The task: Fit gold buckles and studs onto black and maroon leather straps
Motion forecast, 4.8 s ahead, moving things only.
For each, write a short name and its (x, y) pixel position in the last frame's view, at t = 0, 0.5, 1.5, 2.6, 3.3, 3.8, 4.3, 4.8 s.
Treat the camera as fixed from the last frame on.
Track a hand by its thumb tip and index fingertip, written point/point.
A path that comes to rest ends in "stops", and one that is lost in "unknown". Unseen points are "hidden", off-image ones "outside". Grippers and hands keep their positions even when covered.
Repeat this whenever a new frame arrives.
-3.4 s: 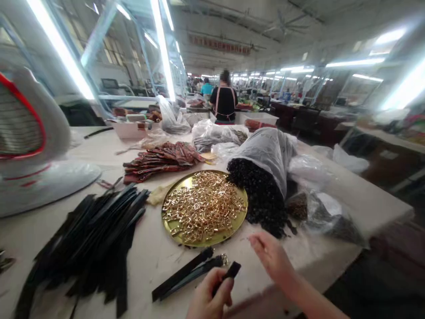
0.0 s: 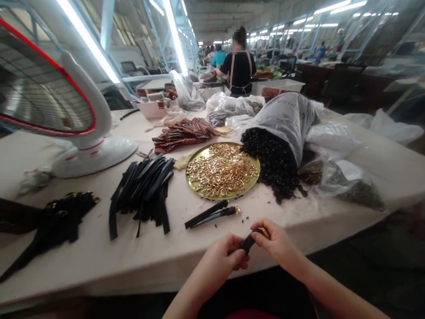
black leather strap with gold buckle: (246, 245) (242, 243) (244, 246) (235, 237) (229, 229) (222, 223) (211, 225) (211, 225)
black leather strap: hidden hidden hidden hidden hidden hidden (147, 194) (218, 234)
left hand: (244, 253)/(247, 249) (244, 251)/(246, 244) (241, 255)/(240, 252) (234, 243)/(236, 243) (229, 230)/(228, 237) (220, 229)/(221, 226) (159, 184)/(156, 185) (212, 234)/(205, 238)
right hand: (252, 234)/(252, 231) (251, 240)/(248, 239) (249, 245)/(247, 241) (240, 237)/(243, 243) (244, 213)/(241, 222) (238, 220)/(235, 216) (236, 217)/(234, 218) (257, 200)/(249, 198)

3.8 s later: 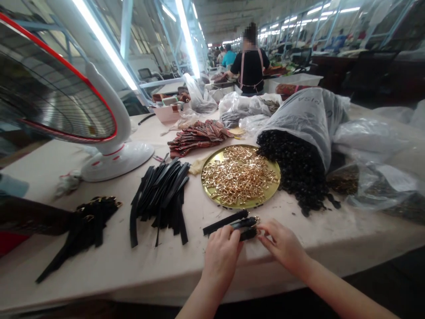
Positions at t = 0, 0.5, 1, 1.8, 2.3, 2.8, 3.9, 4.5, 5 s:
black leather strap with gold buckle: (243, 235) (231, 237) stops
black leather strap: hidden (166, 200) (243, 250) (272, 266) (264, 252) (265, 253) (276, 257) (272, 246) (272, 249)
small black keeper loop: hidden hidden hidden hidden hidden hidden (292, 191) (287, 221) (287, 232)
left hand: (241, 242)/(242, 238) (177, 190)/(175, 191) (235, 250)/(228, 255) (278, 251)/(283, 246) (267, 239)/(268, 226) (268, 241)/(267, 227) (281, 245)/(280, 232) (273, 237)/(283, 244) (276, 252)/(283, 260)
right hand: (262, 233)/(257, 227) (259, 229)/(256, 230) (285, 213)/(274, 209) (279, 215)/(280, 222) (261, 189)/(260, 189) (285, 189)/(284, 186) (289, 192)/(291, 192) (289, 218)/(283, 215) (293, 225)/(286, 234)

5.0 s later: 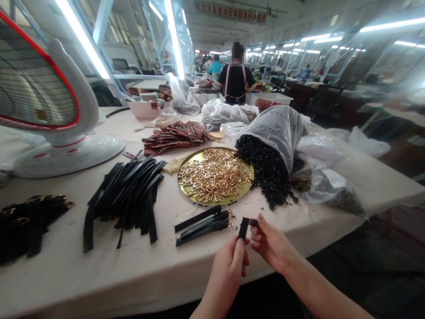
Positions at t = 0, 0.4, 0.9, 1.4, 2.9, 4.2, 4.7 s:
black leather strap: (241, 239) (241, 238) (244, 241) (245, 236) (221, 240) (230, 240) (238, 242)
gold buckle: hidden hidden hidden hidden (236, 234) (242, 236) (246, 227)
left hand: (243, 241)/(250, 248) (242, 242)/(247, 247) (242, 246)/(248, 259) (239, 240)/(238, 227) (232, 231)/(230, 237) (238, 234)/(240, 241) (235, 248)/(237, 258)
right hand: (259, 215)/(253, 225) (255, 224)/(251, 231) (254, 227)/(255, 233) (244, 234)/(246, 237) (236, 234)/(235, 246) (244, 236)/(241, 231) (251, 230)/(247, 222)

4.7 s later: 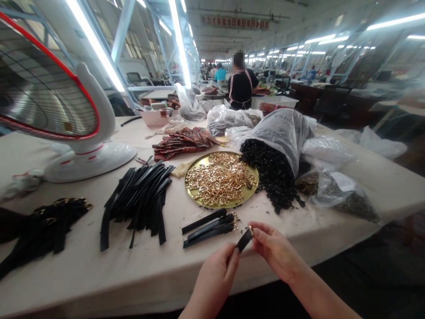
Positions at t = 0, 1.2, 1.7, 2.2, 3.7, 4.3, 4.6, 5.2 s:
black leather strap: (242, 244) (245, 239) (248, 244) (249, 242) (242, 226) (243, 241) stops
gold buckle: (250, 229) (241, 240) (242, 247) (245, 249) hidden hidden hidden hidden
small black keeper loop: hidden hidden hidden hidden (260, 195) (250, 232) (245, 239) hidden
left hand: (239, 250)/(242, 260) (245, 244)/(245, 253) (246, 249)/(246, 266) (250, 251)/(250, 260) (243, 226)/(243, 233) (242, 245)/(243, 254) (245, 247)/(245, 255) (243, 241)/(240, 236)
right hand: (254, 232)/(251, 224) (245, 239)/(248, 244) (249, 247)/(252, 251) (249, 243)/(248, 242) (261, 195)/(259, 198) (250, 231)/(250, 241) (248, 236)/(241, 241) (249, 230)/(247, 239)

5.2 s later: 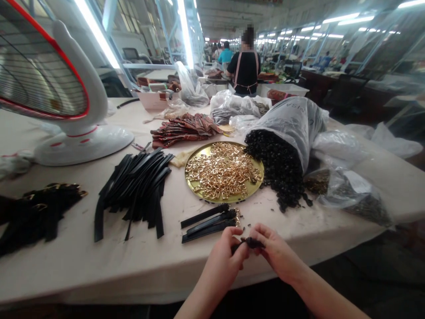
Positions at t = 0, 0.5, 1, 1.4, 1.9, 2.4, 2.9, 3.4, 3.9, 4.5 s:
black leather strap: (246, 243) (244, 251) (251, 262) (251, 263) (250, 263) (249, 265) (239, 262) (220, 219) (208, 225) (208, 225)
black leather strap: hidden hidden hidden hidden hidden hidden hidden hidden (144, 191) (209, 209)
gold buckle: hidden (255, 239) (267, 245) (270, 248) (262, 252) (257, 258) (250, 257) (241, 234) (235, 217) hidden
left hand: (246, 242)/(242, 235) (249, 254)/(252, 250) (254, 277)/(255, 263) (255, 273)/(252, 263) (253, 266)/(250, 266) (250, 272)/(251, 269) (240, 267)/(238, 277) (209, 218)/(205, 218) (164, 184)/(159, 180) (195, 198)/(194, 199)
right hand: (254, 232)/(251, 240) (252, 253)/(254, 245) (255, 252)/(257, 242) (257, 256)/(260, 250) (254, 262)/(254, 257) (255, 262)/(255, 265) (250, 254)/(251, 267) (235, 212)/(237, 220) (238, 215)/(237, 210) (254, 218)/(242, 217)

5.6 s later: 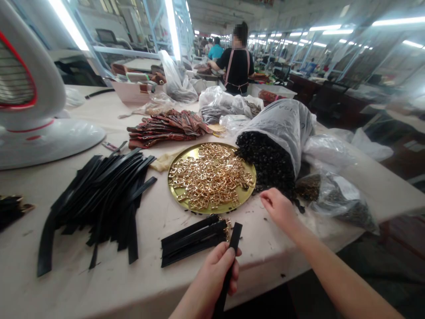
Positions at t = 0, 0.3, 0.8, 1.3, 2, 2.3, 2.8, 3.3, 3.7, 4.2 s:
black leather strap: (228, 264) (231, 271) (244, 299) (249, 267) (242, 266) (238, 256) (222, 238) (214, 250) (228, 287) (227, 285)
gold buckle: hidden hidden hidden hidden hidden hidden hidden (235, 193) (243, 253) (236, 257)
small black keeper loop: hidden (258, 188) (262, 239) (258, 244) (249, 255) (243, 253) hidden hidden hidden hidden
left hand: (235, 249)/(240, 258) (238, 247)/(244, 254) (250, 273)/(259, 277) (250, 276)/(256, 278) (239, 274)/(243, 286) (238, 257)/(234, 242) (225, 242)/(227, 247) (224, 245)/(223, 248) (239, 252)/(237, 253) (243, 264)/(238, 258)
right hand: (262, 201)/(260, 201) (256, 196)/(256, 198) (265, 238)/(258, 231) (263, 241)/(262, 243) (251, 255)/(251, 246) (246, 253)/(248, 239) (236, 217)/(236, 214) (234, 195)/(236, 196) (246, 254)/(238, 255) (246, 265)/(235, 254)

